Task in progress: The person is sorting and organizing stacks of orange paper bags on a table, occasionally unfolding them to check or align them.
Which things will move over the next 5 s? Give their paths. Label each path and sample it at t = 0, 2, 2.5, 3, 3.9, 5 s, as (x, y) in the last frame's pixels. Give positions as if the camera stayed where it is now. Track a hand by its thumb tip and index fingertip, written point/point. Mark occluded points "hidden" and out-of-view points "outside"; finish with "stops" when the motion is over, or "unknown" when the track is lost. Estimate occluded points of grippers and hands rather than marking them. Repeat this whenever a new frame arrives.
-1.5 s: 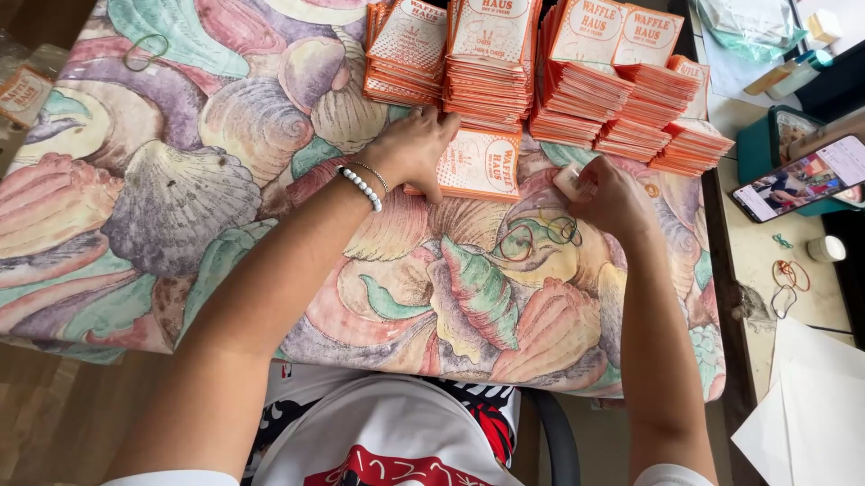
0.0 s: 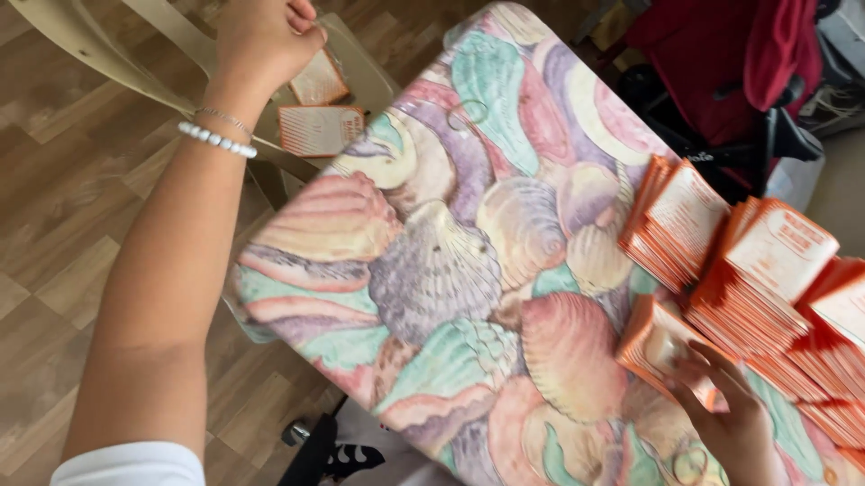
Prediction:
small white glue bottle: (676, 359) (708, 347) stops
orange Waffle Haus paper bag: (320, 131) hidden (321, 101) (417, 180) (730, 435) (689, 434)
left hand: (319, 34)/(312, 29) (343, 130)/(332, 130) (342, 73)/(334, 58) unknown

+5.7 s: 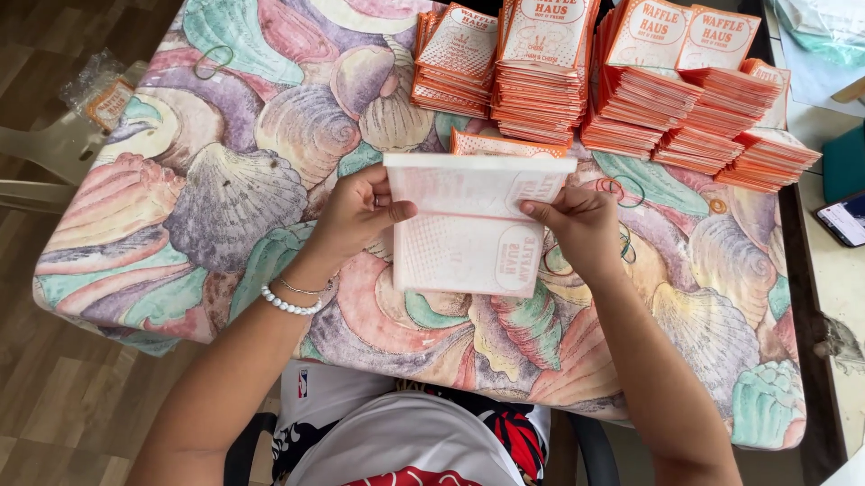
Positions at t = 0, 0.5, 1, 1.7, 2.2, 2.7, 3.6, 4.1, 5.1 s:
short stack of orange paper bags: (507, 146) (507, 146) (507, 146) (507, 146) (507, 146) (507, 146) (528, 170) (524, 170) (537, 170)
orange Waffle Haus paper bag: (473, 219) (469, 214) (457, 297) (468, 292) (480, 285) stops
orange Waffle Haus paper bag: hidden (622, 196) (507, 251) hidden hidden hidden hidden hidden hidden
left hand: (419, 201)/(422, 178) (409, 215)/(416, 193) (405, 235)/(430, 237) (423, 334)/(439, 272) (443, 333)/(446, 276) (487, 168)/(497, 121) (464, 218)/(480, 134) (462, 204)/(484, 127) (469, 202)/(500, 123)
right hand: (519, 205)/(529, 208) (685, 166)/(693, 158) (569, 234)/(555, 231) unknown

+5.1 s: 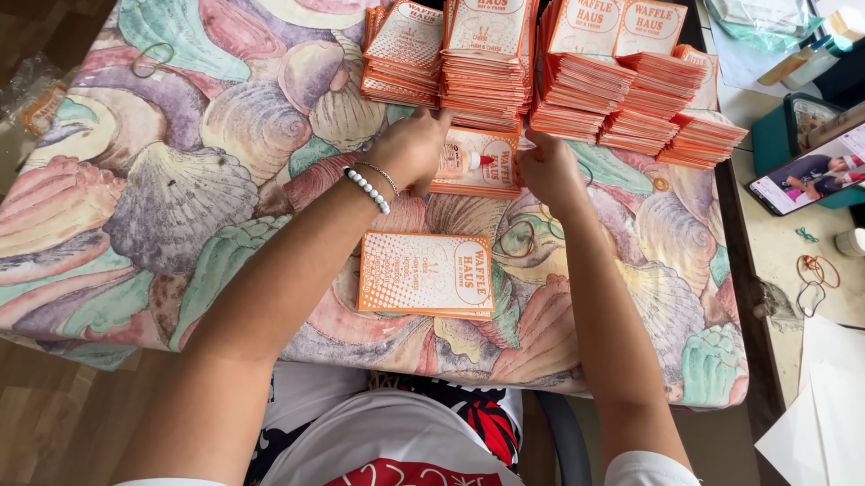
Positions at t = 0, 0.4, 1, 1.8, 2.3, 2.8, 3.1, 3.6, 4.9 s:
short stack of orange paper bags: (474, 163) (473, 163) (450, 156) stops
orange Waffle Haus paper bag: hidden hidden (406, 34) (376, 93) (358, 149) (389, 166) (376, 151) (298, 98) (286, 93)
orange Waffle Haus paper bag: hidden hidden hidden hidden hidden hidden (442, 163) (425, 269) (422, 262)
left hand: (414, 199)/(440, 120) (413, 195)/(437, 124) (368, 71)/(375, 61) (324, 97)/(310, 84) (346, 139)/(330, 131) (373, 157)/(380, 161) (356, 136)/(359, 150) (281, 96)/(283, 116) (269, 92)/(276, 82)
right hand: (523, 159)/(528, 136) (528, 160)/(532, 134) (557, 134)/(551, 140) (511, 145)/(523, 114) (473, 193)/(478, 173) (498, 158)/(501, 180) (518, 158)/(519, 177) (503, 249)/(468, 249) (506, 237)/(491, 234)

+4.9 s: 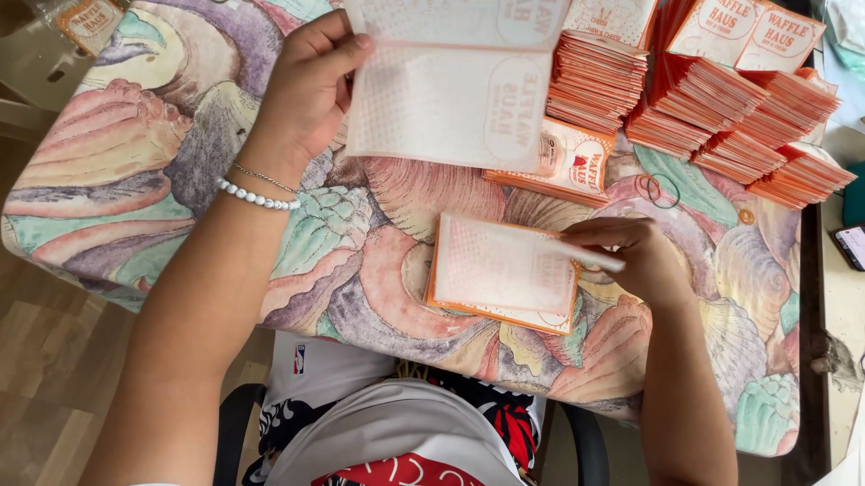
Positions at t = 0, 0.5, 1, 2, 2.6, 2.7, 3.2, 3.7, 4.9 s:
orange Waffle Haus paper bag: (453, 61) (543, 263) (525, 277) (503, 260) (544, 268) (546, 269) (536, 293) stops
orange Waffle Haus paper bag: (507, 265) (524, 327) (505, 326) hidden hidden hidden hidden hidden hidden
orange Waffle Haus paper bag: hidden hidden hidden hidden (522, 6) (523, 5) (507, 115) (521, 209) (410, 53)
left hand: (375, 45)/(386, 35) (482, 206)/(508, 223) (524, 243)/(539, 239) (482, 225)/(475, 240) (480, 48)/(499, 31) (491, 46)/(494, 42) (423, 81)/(403, 68) (471, 150)/(460, 139) (324, 43)/(325, 55)
right hand: (584, 246)/(569, 240) (636, 246)/(619, 231) (525, 342)/(524, 227) (504, 310)/(496, 208) (526, 298)/(538, 218) (530, 291)/(542, 215) (594, 203)/(621, 158) (572, 216)/(586, 208) (578, 243)/(561, 230)

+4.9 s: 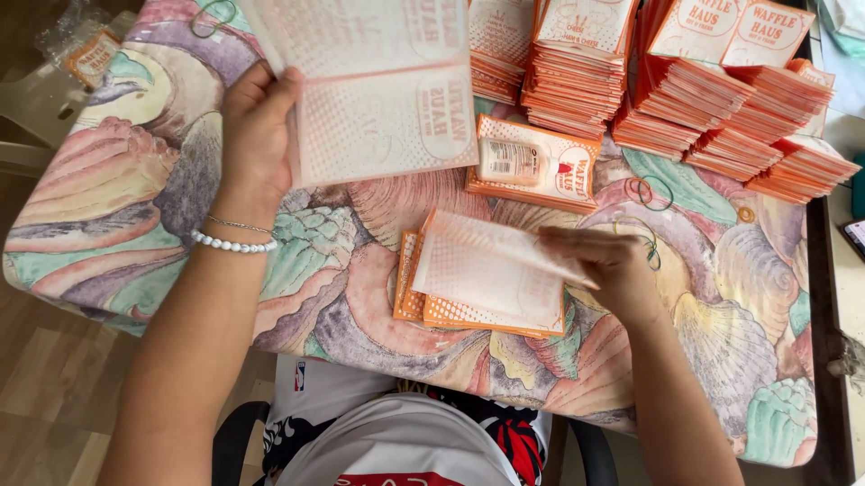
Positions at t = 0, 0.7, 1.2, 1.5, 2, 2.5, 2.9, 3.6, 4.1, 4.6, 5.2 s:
orange Waffle Haus paper bag: (378, 78) (496, 200) (356, 130) (414, 197) (505, 294) (505, 294) (505, 294) (505, 294) (505, 294) (505, 294) hidden
orange Waffle Haus paper bag: (493, 267) (484, 304) (484, 304) hidden hidden hidden hidden hidden hidden hidden hidden
orange Waffle Haus paper bag: hidden (513, 207) (504, 235) (483, 279) (474, 224) (474, 224) (474, 224) hidden hidden hidden hidden
orange Waffle Haus paper bag: hidden hidden hidden hidden hidden (499, 28) (468, 90) (522, 178) (498, 184) (442, 89) (521, 190)
orange Waffle Haus paper bag: hidden hidden hidden hidden hidden hidden hidden hidden (534, 190) (504, 257) (498, 297)
left hand: (300, 73)/(302, 84) (440, 164)/(439, 170) (298, 86)/(292, 88) (322, 145)/(340, 134) (439, 137)/(462, 133) (479, 52)/(464, 83) (427, 95)/(409, 77) (463, 146)/(466, 149) (445, 144)/(449, 146) (364, 64)/(368, 63) (460, 148)/(461, 153)
right hand: (566, 252)/(548, 241) (572, 215)/(580, 225) (568, 233)/(573, 234) (557, 250)/(536, 254) (621, 229)/(598, 228) (598, 228)/(580, 228) (593, 202)/(635, 159) (584, 170)/(594, 174) (589, 192)/(593, 204) (588, 254)/(557, 221) (609, 195)/(628, 198)

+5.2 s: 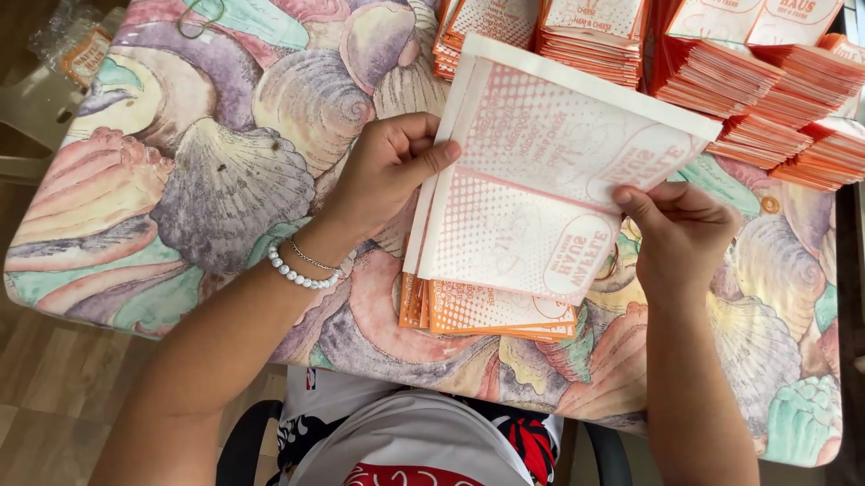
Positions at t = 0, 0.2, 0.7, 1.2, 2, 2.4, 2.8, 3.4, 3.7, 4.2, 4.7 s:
orange Waffle Haus paper bag: (527, 186) (525, 188) (428, 136) (401, 81) (442, 141) (398, 62) (540, 260) (517, 275) (500, 291) stops
orange Waffle Haus paper bag: hidden hidden (546, 167) (522, 229) (505, 289) hidden hidden hidden hidden hidden hidden
orange Waffle Haus paper bag: hidden hidden hidden hidden (559, 186) (516, 250) (460, 282) hidden hidden hidden hidden
orange Waffle Haus paper bag: hidden hidden hidden hidden hidden hidden hidden hidden (503, 7) (482, 14) (519, 262)
left hand: (460, 150)/(461, 155) (457, 146)/(449, 158) (423, 130)/(426, 115) (339, 62)/(332, 57) (420, 116)/(416, 119) (348, 71)/(337, 39) (464, 239)/(485, 226) (474, 264)/(476, 220) (461, 74)/(470, 57) (411, 25)/(410, 21) (473, 208)/(456, 187)
right hand: (621, 191)/(641, 194) (629, 192)/(642, 202) (629, 186)/(634, 201) (602, 215)/(610, 207) (604, 192)/(621, 189) (578, 235)/(552, 230) (578, 260)/(563, 261) (591, 260)/(587, 209) (611, 217)/(610, 202) (619, 196)/(619, 192) (592, 239)/(617, 207)

